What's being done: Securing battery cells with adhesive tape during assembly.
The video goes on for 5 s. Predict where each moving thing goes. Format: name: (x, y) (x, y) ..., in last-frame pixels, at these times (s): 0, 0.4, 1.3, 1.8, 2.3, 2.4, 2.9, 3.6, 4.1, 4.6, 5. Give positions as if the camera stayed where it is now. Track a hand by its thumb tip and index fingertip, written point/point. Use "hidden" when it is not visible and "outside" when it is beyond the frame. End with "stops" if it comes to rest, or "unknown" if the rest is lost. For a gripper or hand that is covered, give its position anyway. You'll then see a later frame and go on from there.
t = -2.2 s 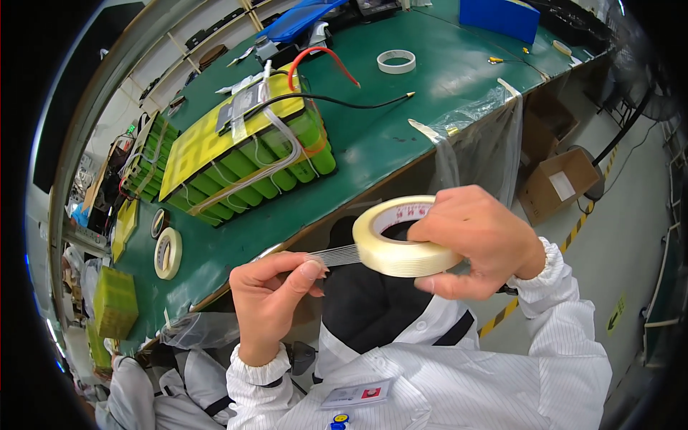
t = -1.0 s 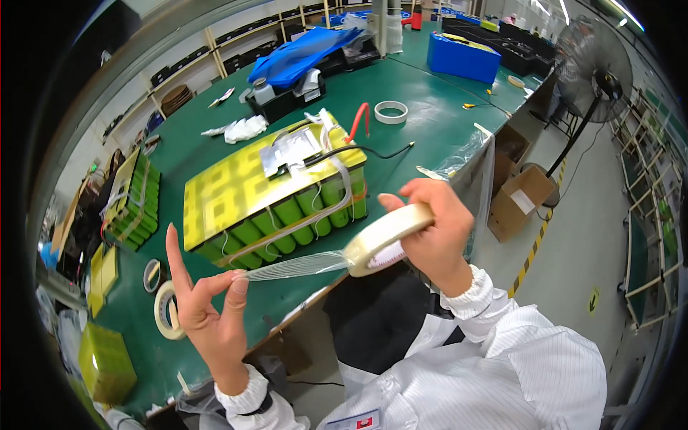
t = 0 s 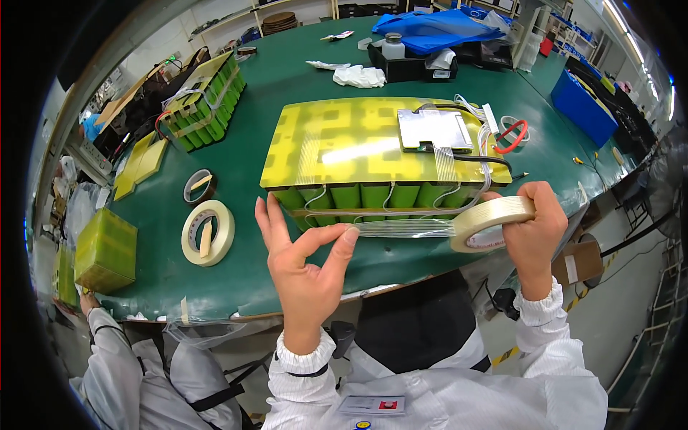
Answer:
roll of clear filament tape: (491, 224) (498, 212) (487, 313) (437, 332) (418, 337) (415, 337) (412, 336) (410, 348) (399, 341) stops
left hand: (352, 234)/(344, 229) (362, 252)/(356, 243) (338, 308)/(330, 297) (328, 234)/(325, 229) (327, 219)/(322, 217) (326, 219)/(320, 217) (327, 212)/(318, 211) (315, 228)/(312, 228) (323, 211)/(320, 209) stops
right hand: (488, 194)/(522, 200) (492, 184)/(525, 188) (511, 337)/(514, 318) (415, 386)/(443, 363) (386, 387)/(422, 370) (383, 387)/(419, 371) (374, 391)/(420, 371) (366, 396)/(421, 387) (352, 388)/(408, 378) stops

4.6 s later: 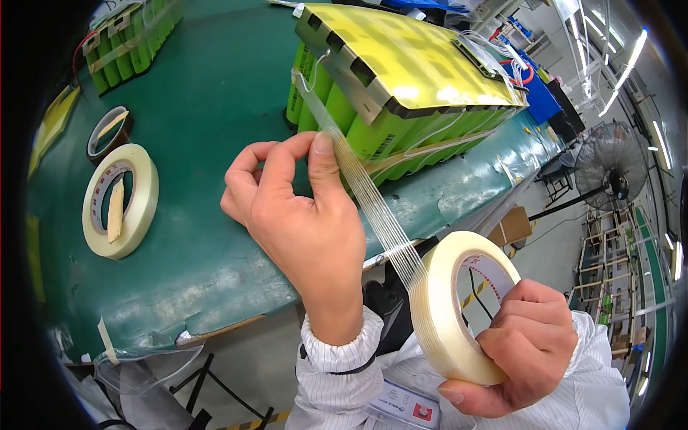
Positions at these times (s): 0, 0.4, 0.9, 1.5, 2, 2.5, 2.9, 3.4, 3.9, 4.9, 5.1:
roll of clear filament tape: (469, 307) (468, 307) (463, 309) (467, 302) (475, 269) (491, 235) (497, 177) (500, 164) (512, 153) (516, 128) (509, 126)
left hand: (326, 139)/(312, 144) (326, 140)/(311, 146) (327, 139)/(312, 147) (324, 137)/(298, 134) (307, 170)/(298, 149) (354, 175)/(318, 151) (331, 161)/(251, 126) (314, 161)/(213, 104) (258, 174)/(176, 126) (175, 176)/(99, 151) (177, 177)/(90, 156)
right hand: (431, 391)/(490, 350) (432, 389)/(488, 346) (427, 391)/(485, 351) (434, 380)/(489, 340) (461, 329)/(495, 304) (482, 274)/(502, 254) (479, 198)/(506, 188) (479, 182)/(520, 172) (505, 177)/(523, 159) (506, 137)/(514, 143) (502, 136)/(510, 142)

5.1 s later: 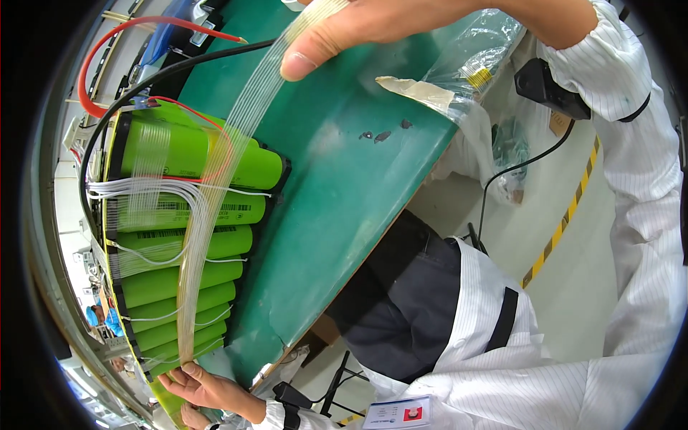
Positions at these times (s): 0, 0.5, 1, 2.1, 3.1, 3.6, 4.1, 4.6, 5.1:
roll of clear filament tape: (323, 9) (319, 7) outside (323, 10) (335, 4) (340, 6) (327, 13) (311, 15) hidden
left hand: (179, 359)/(160, 364) (177, 361)/(157, 364) (178, 362)/(155, 366) (185, 365)/(159, 370) (195, 331)/(130, 342) (190, 328)/(124, 400) (198, 294)/(67, 331) (199, 253)/(42, 253) unknown
right hand: (309, 66)/(399, 10) (308, 72)/(398, 12) (293, 51)/outside (302, 48)/outside (315, 52)/(368, 12) (330, 42)/outside (299, 54)/(401, 3) (306, 54)/(388, 11) (283, 65)/(297, 26)

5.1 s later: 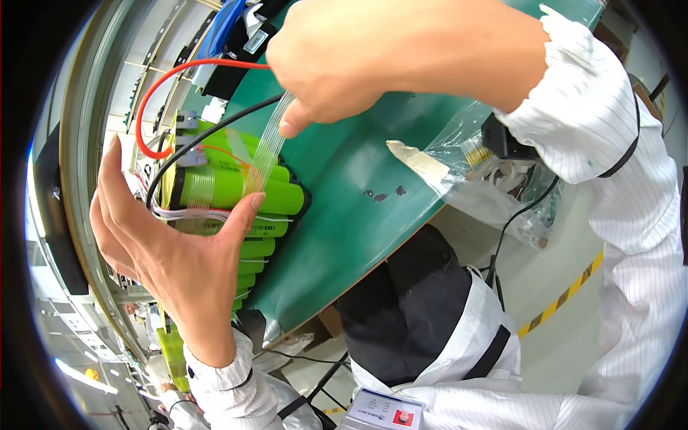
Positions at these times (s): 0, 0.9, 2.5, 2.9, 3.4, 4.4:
green battery pack with yellow top and red and black leads: (231, 199) (231, 199) (216, 219) (231, 232) (241, 223) (241, 223)
left hand: (243, 194)/(118, 132) (200, 171)/(152, 161) (177, 93)/(192, 110) (154, 97)/(184, 107) unknown
right hand: (311, 120)/(329, 75) (307, 141)/(361, 98) (317, 156)/(368, 105) (338, 180)/(379, 129) (362, 172)/(394, 139) (338, 177)/(367, 145)

